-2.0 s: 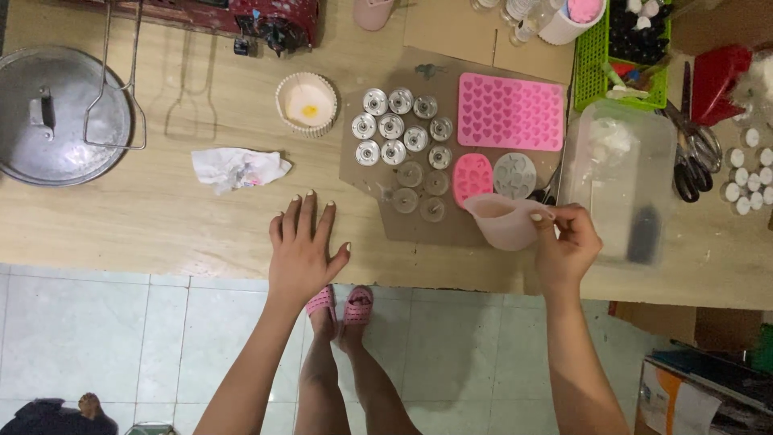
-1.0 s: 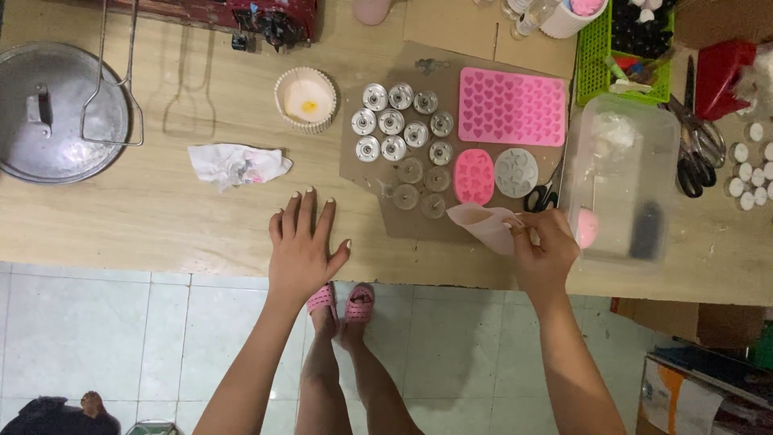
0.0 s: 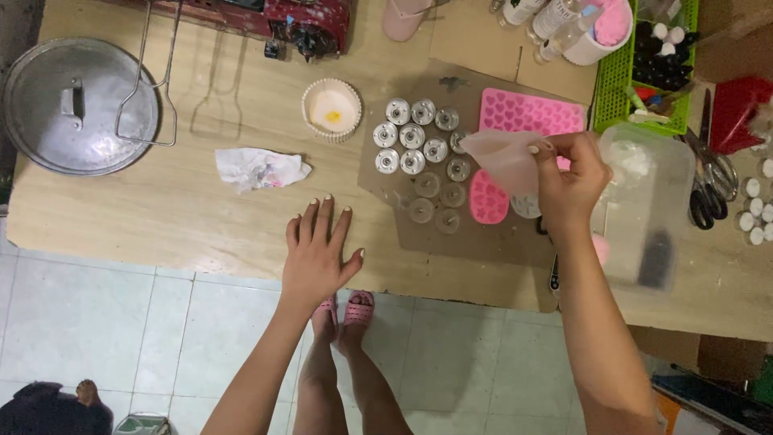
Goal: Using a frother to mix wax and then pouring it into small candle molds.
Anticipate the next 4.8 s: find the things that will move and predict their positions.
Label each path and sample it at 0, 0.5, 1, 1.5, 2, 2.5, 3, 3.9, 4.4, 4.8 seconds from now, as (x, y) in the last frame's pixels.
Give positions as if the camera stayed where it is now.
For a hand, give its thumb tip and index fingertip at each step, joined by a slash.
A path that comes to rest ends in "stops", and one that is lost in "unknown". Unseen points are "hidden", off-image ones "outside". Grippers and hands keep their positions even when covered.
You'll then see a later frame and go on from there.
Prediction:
translucent plastic pouring cup: (507, 158) (514, 141) (504, 130) (511, 129) (542, 137) (556, 178) (550, 212) (543, 178) (528, 173) (504, 167)
right hand: (538, 142)/(549, 148) (548, 121)/(559, 130) (527, 112)/(541, 114) (538, 110)/(548, 116) (585, 122)/(599, 134) (611, 165)/(616, 178) (597, 199)/(606, 210) (581, 170)/(591, 177) (560, 162)/(569, 171) (537, 154)/(545, 157)

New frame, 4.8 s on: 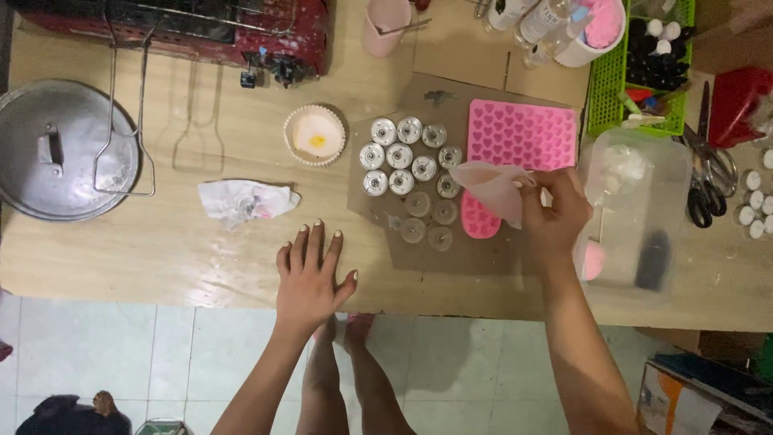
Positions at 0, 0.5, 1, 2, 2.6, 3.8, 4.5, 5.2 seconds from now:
translucent plastic pouring cup: (494, 190) (478, 187) (479, 186) (485, 178) (478, 181) (475, 141) stops
right hand: (526, 176)/(534, 179) (502, 175)/(511, 173) (504, 174)/(510, 174) (517, 162)/(526, 170) (503, 167)/(513, 168) (502, 124)/(514, 125) (496, 125)/(505, 125) (493, 126)/(503, 126)

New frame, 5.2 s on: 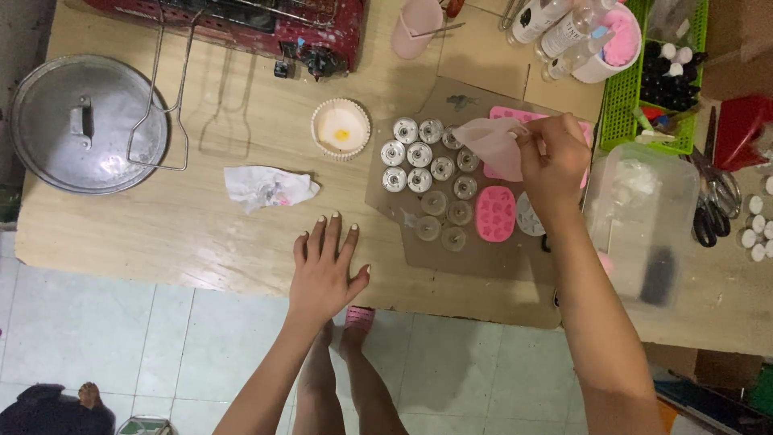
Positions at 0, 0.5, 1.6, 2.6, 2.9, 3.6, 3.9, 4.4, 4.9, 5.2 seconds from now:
translucent plastic pouring cup: (493, 145) (499, 139) (481, 161) (481, 161) (489, 159) (484, 160) (480, 160) (493, 160) (484, 184) (477, 185)
right hand: (516, 131)/(526, 132) (523, 125)/(537, 128) (511, 149)/(515, 145) (506, 150)/(514, 145) (516, 143)/(527, 145) (516, 144)/(520, 142) (507, 146)/(512, 144) (524, 147)/(533, 149) (515, 169)/(522, 168) (502, 174)/(505, 169)

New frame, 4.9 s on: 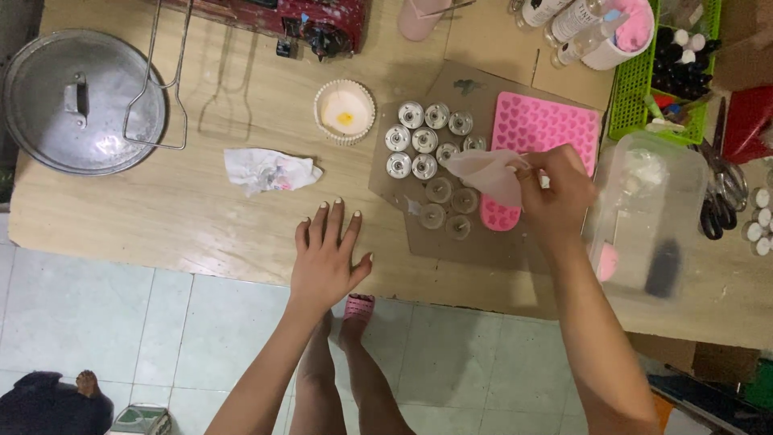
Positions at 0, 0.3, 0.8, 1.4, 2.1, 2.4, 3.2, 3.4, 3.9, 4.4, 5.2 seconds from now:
translucent plastic pouring cup: (488, 175) (480, 177) (478, 176) (479, 178) (481, 176) (485, 171) (454, 173) (454, 174) (454, 172) (462, 166) (446, 140)
right hand: (520, 160)/(527, 160) (506, 166)/(510, 160) (499, 167)/(509, 161) (503, 170)/(509, 162) (505, 168)/(511, 162) (517, 153)/(527, 156) (471, 164)/(482, 158) (471, 162)/(481, 159) (473, 160)/(480, 158) (492, 149)/(499, 147) (472, 130)/(476, 122)

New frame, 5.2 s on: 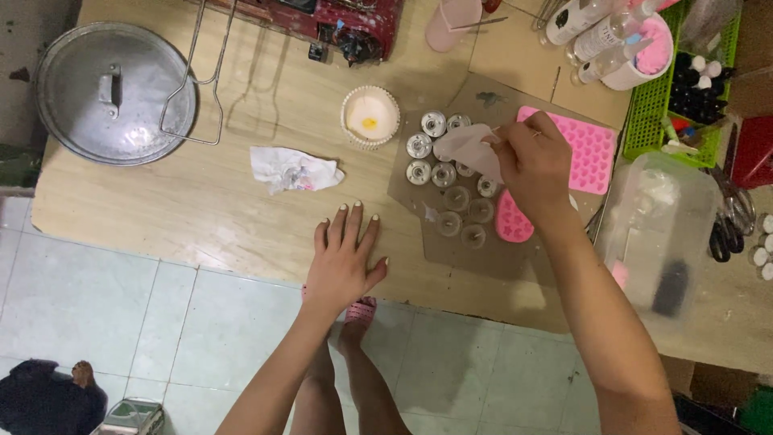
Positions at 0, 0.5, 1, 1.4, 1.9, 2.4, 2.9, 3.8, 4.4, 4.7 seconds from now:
translucent plastic pouring cup: (469, 149) (469, 149) (473, 149) (497, 136) (487, 128) (484, 128) (483, 130) (492, 128) (516, 121) (538, 181)
right hand: (495, 140)/(500, 132) (493, 140)/(500, 133) (498, 138)/(505, 134) (529, 116)/(539, 120) (511, 115)/(517, 110) (507, 116)/(514, 113) (503, 118)/(514, 118) (519, 116)/(528, 114) (582, 105)/(601, 102) (592, 177)/(622, 173)

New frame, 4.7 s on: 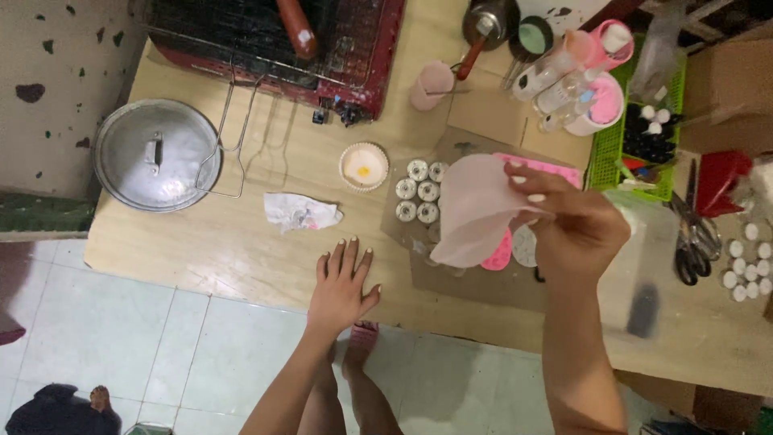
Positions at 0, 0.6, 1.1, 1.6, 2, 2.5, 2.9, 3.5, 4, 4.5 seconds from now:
translucent plastic pouring cup: (477, 208) (372, 155) (338, 147) stops
black saucepan with wooden handle: (294, 22) (294, 22) (294, 22) outside outside outside (395, 45) (396, 52) (399, 48) (373, 11)
left hand: (378, 287)/(367, 250) (377, 295)/(366, 253) (290, 321)/(296, 299) (209, 298)/(214, 279) (200, 318)/(205, 298) (255, 311)/(258, 291) (285, 318)/(286, 299) (285, 331)/(286, 312) (283, 333)/(283, 312) (280, 321)/(284, 300)
right hand: (523, 204)/(544, 200) (406, 151)/(410, 151) (386, 155)/(401, 130) (229, 5)/(255, 16) (305, 57)/(317, 66) (415, 146)/(425, 152) (430, 179)/(437, 182) (432, 179)/(439, 177) (434, 179)/(444, 183) (441, 176)/(447, 185)

